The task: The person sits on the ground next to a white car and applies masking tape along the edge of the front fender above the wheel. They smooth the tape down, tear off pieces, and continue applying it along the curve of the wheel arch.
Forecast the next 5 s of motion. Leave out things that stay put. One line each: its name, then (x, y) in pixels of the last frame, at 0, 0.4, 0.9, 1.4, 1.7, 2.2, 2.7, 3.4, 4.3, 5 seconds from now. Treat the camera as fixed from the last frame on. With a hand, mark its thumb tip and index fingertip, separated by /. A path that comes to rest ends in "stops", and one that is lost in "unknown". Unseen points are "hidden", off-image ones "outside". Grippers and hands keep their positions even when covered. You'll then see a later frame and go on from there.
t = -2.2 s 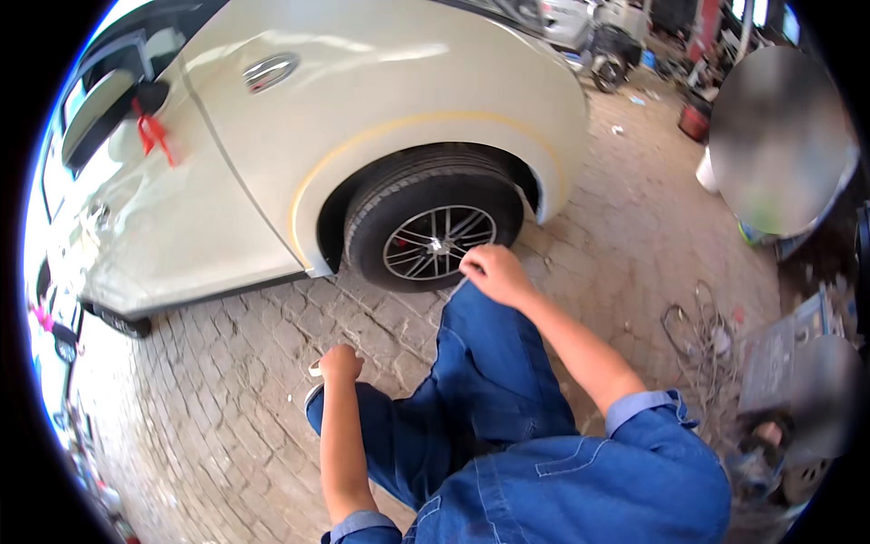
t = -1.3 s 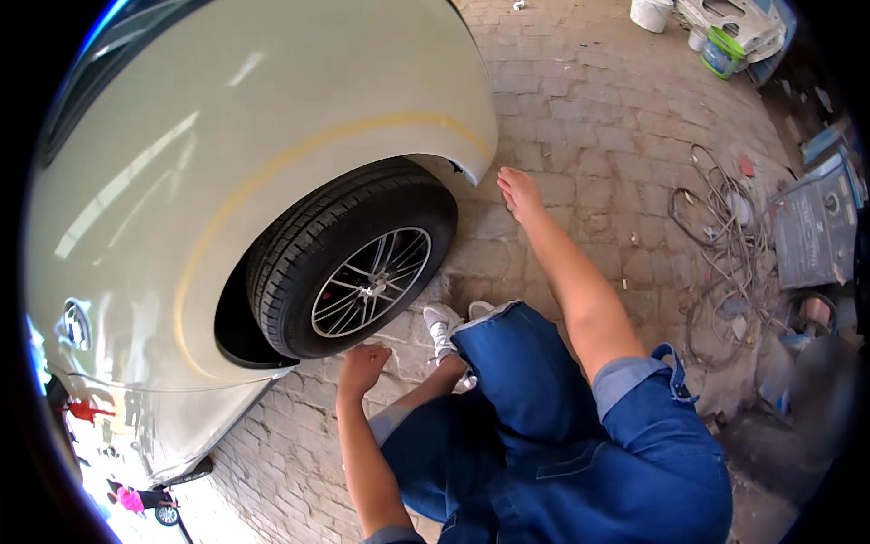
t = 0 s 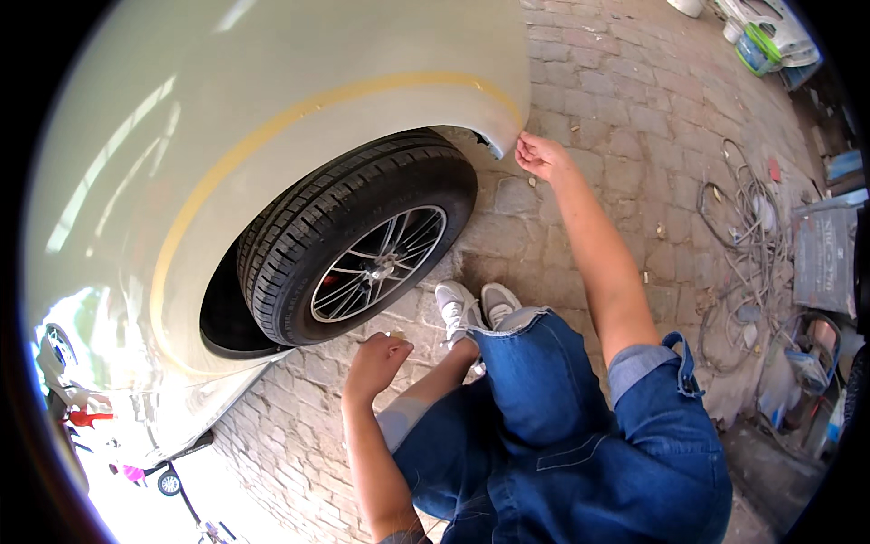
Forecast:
roll of yellow masking tape: (396, 335) (395, 333) (399, 336) (374, 357) (375, 383) (339, 422) (321, 453) hidden (366, 358) (317, 352)
long strip of yellow masking tape: (272, 129) (265, 134) (266, 141) (263, 126) (237, 183) (212, 176) (165, 251) (158, 333) (198, 213) (270, 147)
left hand: (410, 347)/(406, 348) (409, 346)/(406, 346) (412, 349)/(407, 347) (443, 355)/(415, 342) (434, 393)/(416, 378) (383, 418)/(370, 413) (329, 435)/(323, 439) (321, 392)/(418, 393) (404, 386)/(414, 381) (320, 369)/(349, 344)
right hand: (519, 131)/(519, 133) (518, 133)/(520, 137) (530, 131)/(527, 142) (550, 95)/(537, 96) (552, 80)/(551, 88) outside unknown

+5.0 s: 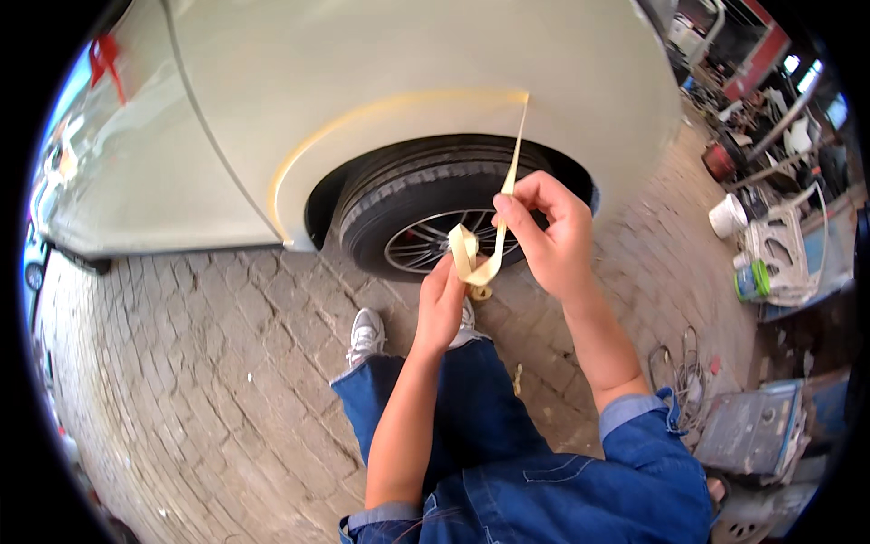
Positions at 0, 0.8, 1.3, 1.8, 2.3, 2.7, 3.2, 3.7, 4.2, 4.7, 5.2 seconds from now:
roll of yellow masking tape: (461, 248) (461, 245) (419, 230) (377, 243) (327, 377) (347, 444) (311, 454) (318, 467) (343, 483) (294, 517) (273, 466)
long strip of yellow masking tape: (517, 116) (430, 136) (364, 140) (343, 248) (345, 405) (372, 468) (317, 448) (322, 452) (358, 444) (335, 318) (274, 407)
left hand: (464, 259)/(486, 260) (479, 293)/(489, 300) (421, 245)/(447, 259) (371, 242)/(410, 266) (312, 376)/(351, 382) (332, 449)/(366, 456) (335, 459)/(339, 443) (337, 478)/(335, 449) (371, 501)/(374, 487) (310, 514)/(279, 492) (271, 452)/(265, 437)
right hand: (501, 198)/(509, 207) (569, 194)/(541, 207) (412, 176)/(407, 169) (412, 338)/(399, 324) (346, 291)/(310, 263) (320, 380)/(310, 376) (293, 385)/(285, 381) (352, 463)/(314, 447) (366, 434)/(355, 429) (335, 294)/(333, 293) (281, 405)/(275, 375)

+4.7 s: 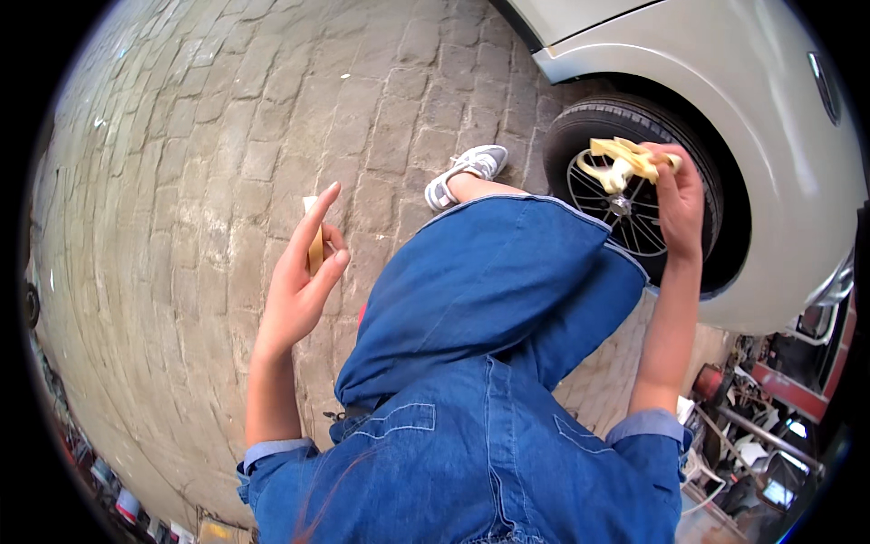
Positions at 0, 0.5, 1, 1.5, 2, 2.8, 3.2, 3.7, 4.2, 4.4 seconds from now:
roll of yellow masking tape: (314, 234) (327, 159) (511, 102) (502, 125) (500, 72) (504, 49) (508, 41) (518, 88) (587, 171) (582, 253)
long strip of yellow masking tape: (625, 160) (617, 155) (559, 168) (569, 225) (669, 246) (689, 256) (685, 252) (680, 234) (612, 232) (591, 312)
small scrap of yellow masking tape: hidden hidden hidden hidden (547, 60) (544, 55) (547, 59) (550, 110) hidden hidden
left hand: (345, 251)/(336, 190) (354, 145)/(359, 128) (478, 61)/(536, 50) (517, 100)/(534, 79) (544, 70)/(537, 63) (544, 50)/(538, 50) (544, 55)/(538, 53) (543, 111)/(540, 110) (589, 240)/(584, 228) (579, 314)/(567, 303)
right hand: (661, 160)/(652, 155) (686, 188)/(643, 146) (550, 195)/(586, 145) (543, 203)/(555, 195) (697, 243)/(674, 228) (724, 281)/(697, 245) (718, 271)/(690, 250) (709, 267)/(687, 227) (612, 265)/(634, 227) (590, 340)/(617, 307)

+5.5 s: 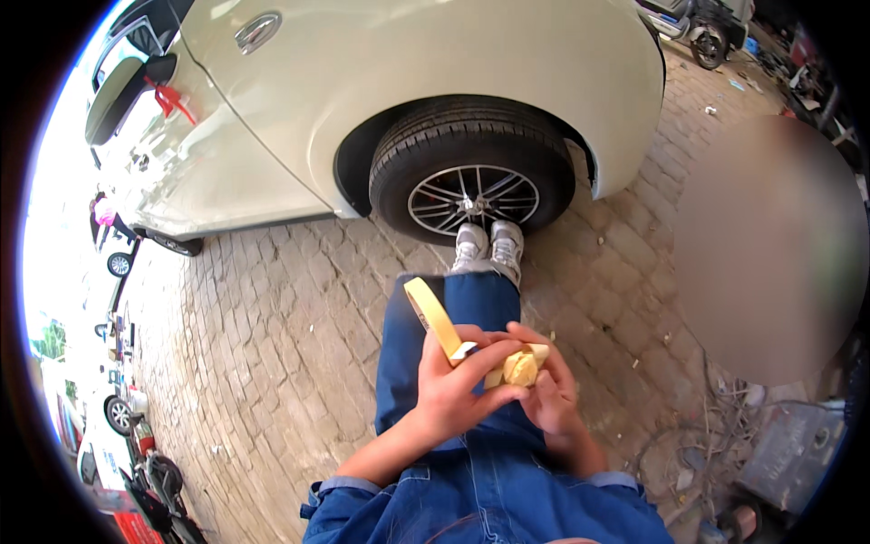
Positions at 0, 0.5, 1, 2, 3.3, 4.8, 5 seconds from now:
roll of yellow masking tape: (432, 320) (495, 184) (496, 217) (463, 220) (491, 229) (529, 244) (528, 213)
long strip of yellow masking tape: (519, 367) (615, 245) hidden hidden hidden hidden hidden
left hand: (527, 392)/(511, 343) (558, 232)/(549, 178) (533, 244)/(529, 219) (493, 248)/(497, 236) (510, 259)/(516, 252) (554, 288)/(548, 272) (555, 250)/(544, 240)
right hand: (539, 374)/(517, 320) (639, 252)/(631, 230) (616, 263)/(617, 253) (590, 230)/(592, 225) (500, 148)/(543, 110) (565, 130)/(600, 108) (527, 109)/(557, 79)

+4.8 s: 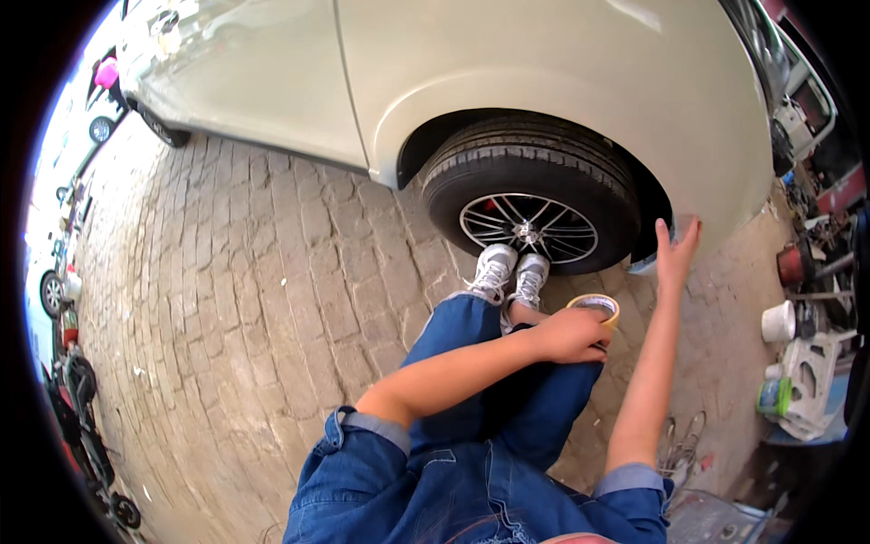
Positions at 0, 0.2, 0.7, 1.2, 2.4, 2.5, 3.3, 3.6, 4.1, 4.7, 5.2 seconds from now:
roll of yellow masking tape: (593, 311) (601, 281) (576, 272) (598, 299) (595, 291) (590, 284) (583, 286) (591, 331) (613, 351) (608, 367) (610, 383)
left hand: (601, 363)/(599, 345) (612, 326)/(606, 313) (594, 301)/(593, 296) (611, 332)/(613, 330) (610, 323)/(613, 319) (605, 311)/(609, 305) (579, 298)/(596, 282) (578, 349)/(608, 326) (601, 373)/(638, 360) (633, 268)/(672, 255) (617, 188)/(664, 183)
right hand: (661, 220)/(693, 215) (657, 194)/(689, 182) (507, 126)/(534, 72) (469, 133)/(472, 72) (469, 154)/(450, 119) (474, 181)/(455, 154) (592, 361)/(598, 353) (588, 362)/(610, 349) (608, 370)/(615, 370) (622, 385)/(618, 384) (615, 390)/(610, 392)

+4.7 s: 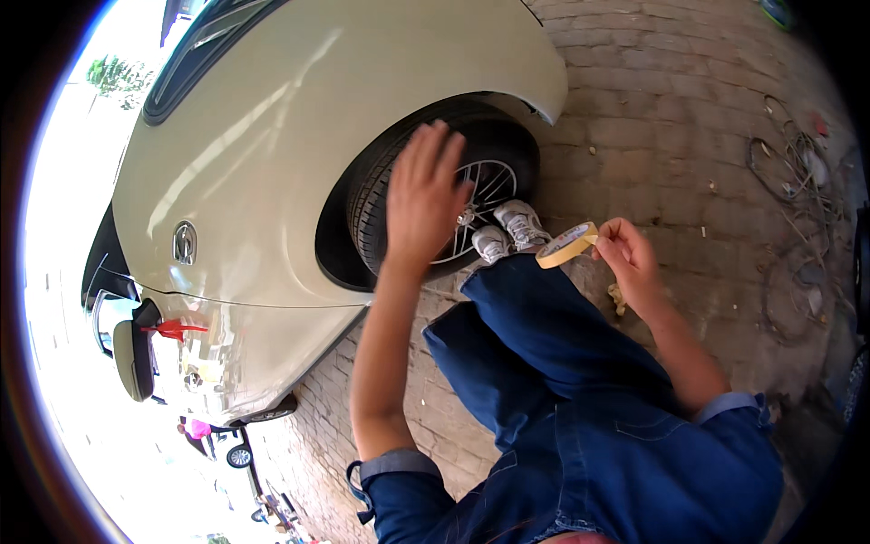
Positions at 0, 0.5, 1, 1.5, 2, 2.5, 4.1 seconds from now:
roll of yellow masking tape: (567, 245) (602, 241) (595, 242) (565, 232) (595, 266) (575, 240) (472, 304)
left hand: (466, 183)/(461, 137) (411, 152)/(412, 104) (324, 77)/(302, 33) (330, 78)/(296, 40) (451, 176)/(427, 142) (583, 271)/(569, 211) (502, 325)/(473, 325)
right hand: (600, 239)/(598, 241) (613, 240)/(614, 245) (606, 238)/(607, 241) (579, 229)/(579, 231) (603, 257)/(603, 259) (595, 234)/(593, 237) (672, 192)/(677, 192)

